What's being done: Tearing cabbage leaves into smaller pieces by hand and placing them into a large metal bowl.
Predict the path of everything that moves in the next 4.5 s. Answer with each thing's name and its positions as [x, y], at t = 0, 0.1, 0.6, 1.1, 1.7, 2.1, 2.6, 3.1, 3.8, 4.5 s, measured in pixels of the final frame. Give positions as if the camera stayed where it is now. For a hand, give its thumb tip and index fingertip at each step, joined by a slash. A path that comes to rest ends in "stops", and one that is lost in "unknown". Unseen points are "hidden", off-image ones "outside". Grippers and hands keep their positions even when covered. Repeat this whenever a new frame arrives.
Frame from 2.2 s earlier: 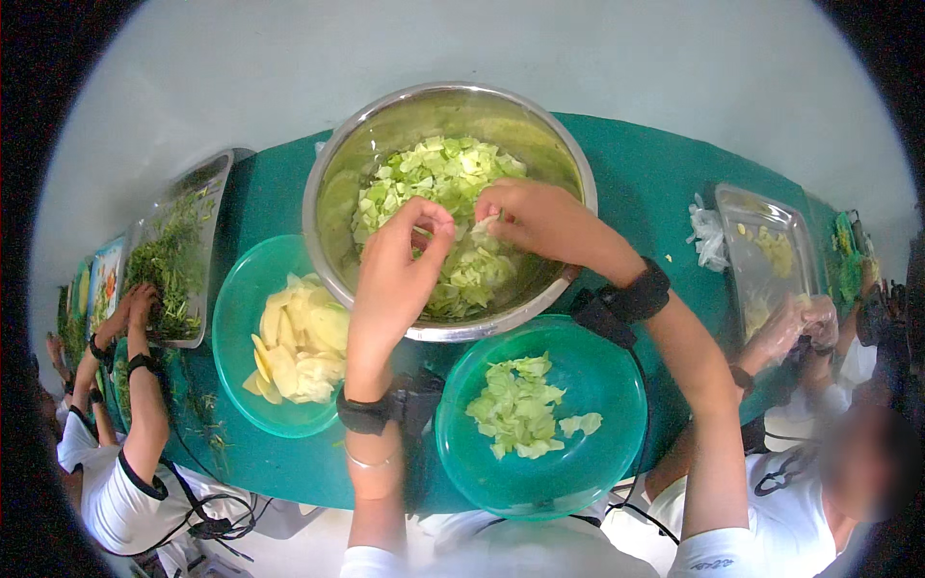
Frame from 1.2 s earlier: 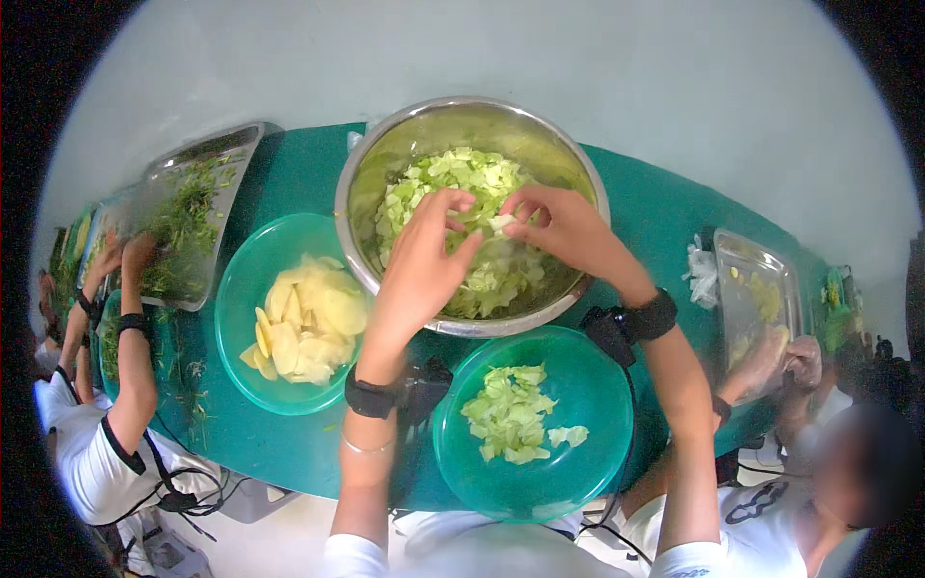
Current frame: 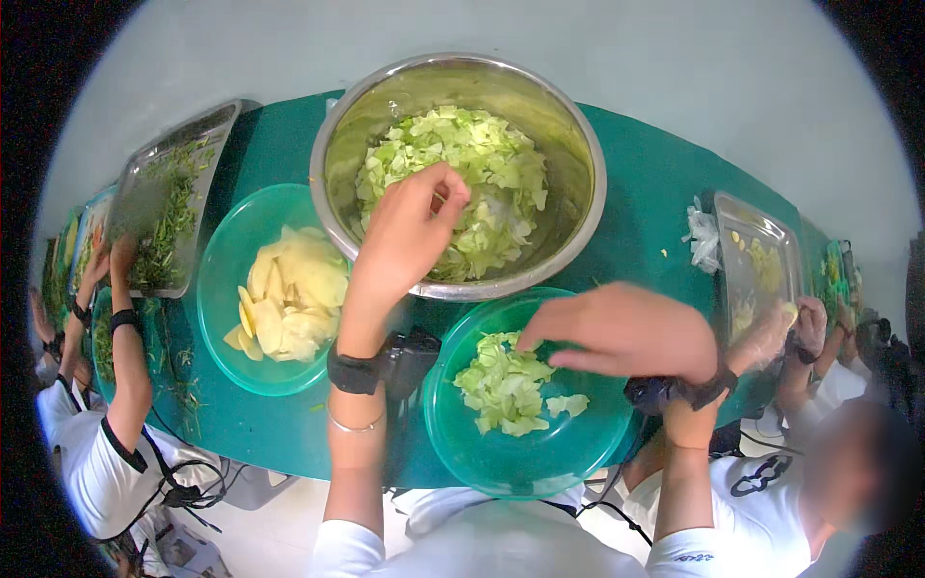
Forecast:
small bunch of green cabbage pieces: hidden hidden hidden [476, 198] [465, 194] [455, 173] [455, 171] [454, 177] [456, 176] [444, 170]
left hand: [465, 202]/[460, 197] [453, 203]/[451, 200] [429, 217]/[456, 194] [459, 215]/[461, 195] [446, 201]/[438, 193] [447, 190]/[443, 169] [450, 187]/[441, 156] [447, 190]/[430, 163] [453, 192]/[433, 189] [434, 171]/[419, 169]
right hand: [555, 356]/[541, 337] [556, 314]/[535, 296] [492, 260]/[464, 248] [478, 213]/[473, 195] [467, 217]/[458, 195] [466, 181]/[456, 158] [464, 188]/[443, 158] [465, 187]/[448, 171] [466, 180]/[448, 173] [472, 172]/[463, 167]

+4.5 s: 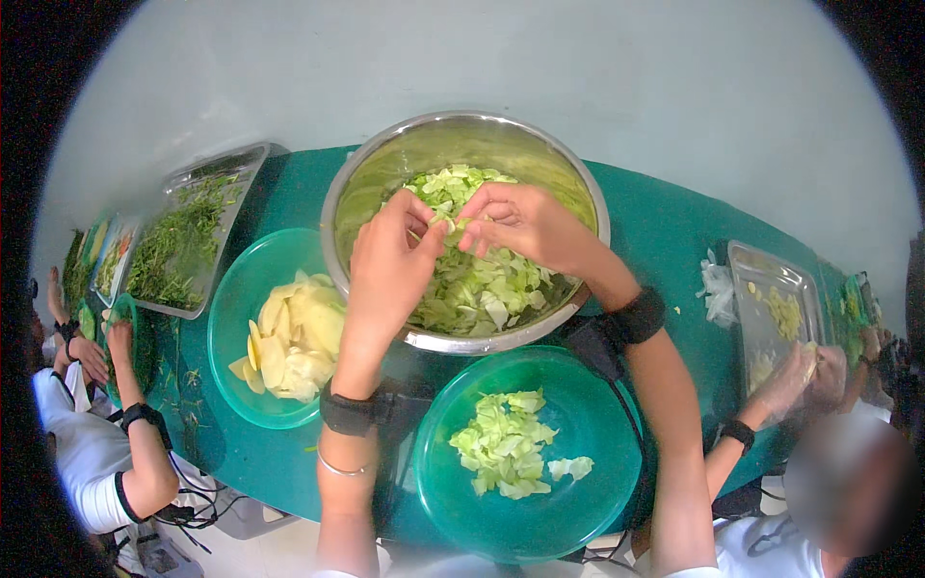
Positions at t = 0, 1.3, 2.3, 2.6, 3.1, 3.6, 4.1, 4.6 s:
small bunch of green cabbage pieces: [447, 227] [445, 228] [466, 245] [468, 240] [465, 240] [461, 237] [456, 228] [454, 230]
left hand: [438, 228]/[424, 226] [442, 235]/[435, 226] [454, 252]/[450, 242] [460, 248]/[455, 236] [456, 243]/[451, 228] [451, 244]/[446, 233] [452, 234]/[442, 222] [446, 233]/[443, 218]
right hand: [472, 228]/[465, 225] [482, 252]/[487, 247] [479, 261]/[470, 242] [476, 257]/[467, 239] [472, 263]/[471, 244] [483, 217]/[484, 207] [471, 226]/[462, 219] [491, 295]/[482, 278]

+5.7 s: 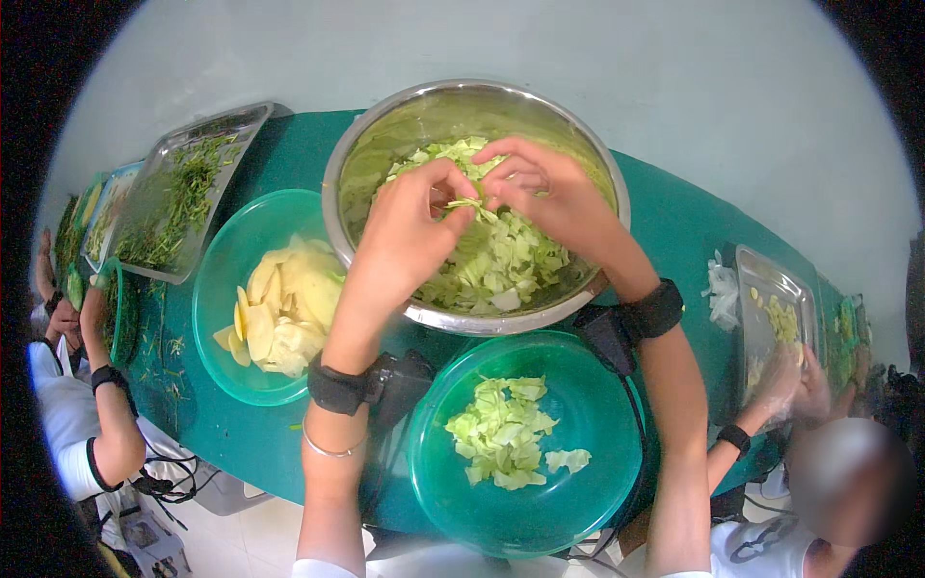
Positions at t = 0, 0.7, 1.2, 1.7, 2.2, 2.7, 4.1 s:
left hand: [470, 214]/[467, 200] [462, 210]/[458, 180] [466, 214]/[463, 191] [469, 221]/[467, 197] stops
right hand: [490, 185]/[480, 174] [495, 273]/[490, 252] [497, 216]/[499, 217] [492, 247]/[491, 218] [493, 241]/[501, 225] [505, 205]/[517, 208] [508, 253]/[507, 242]

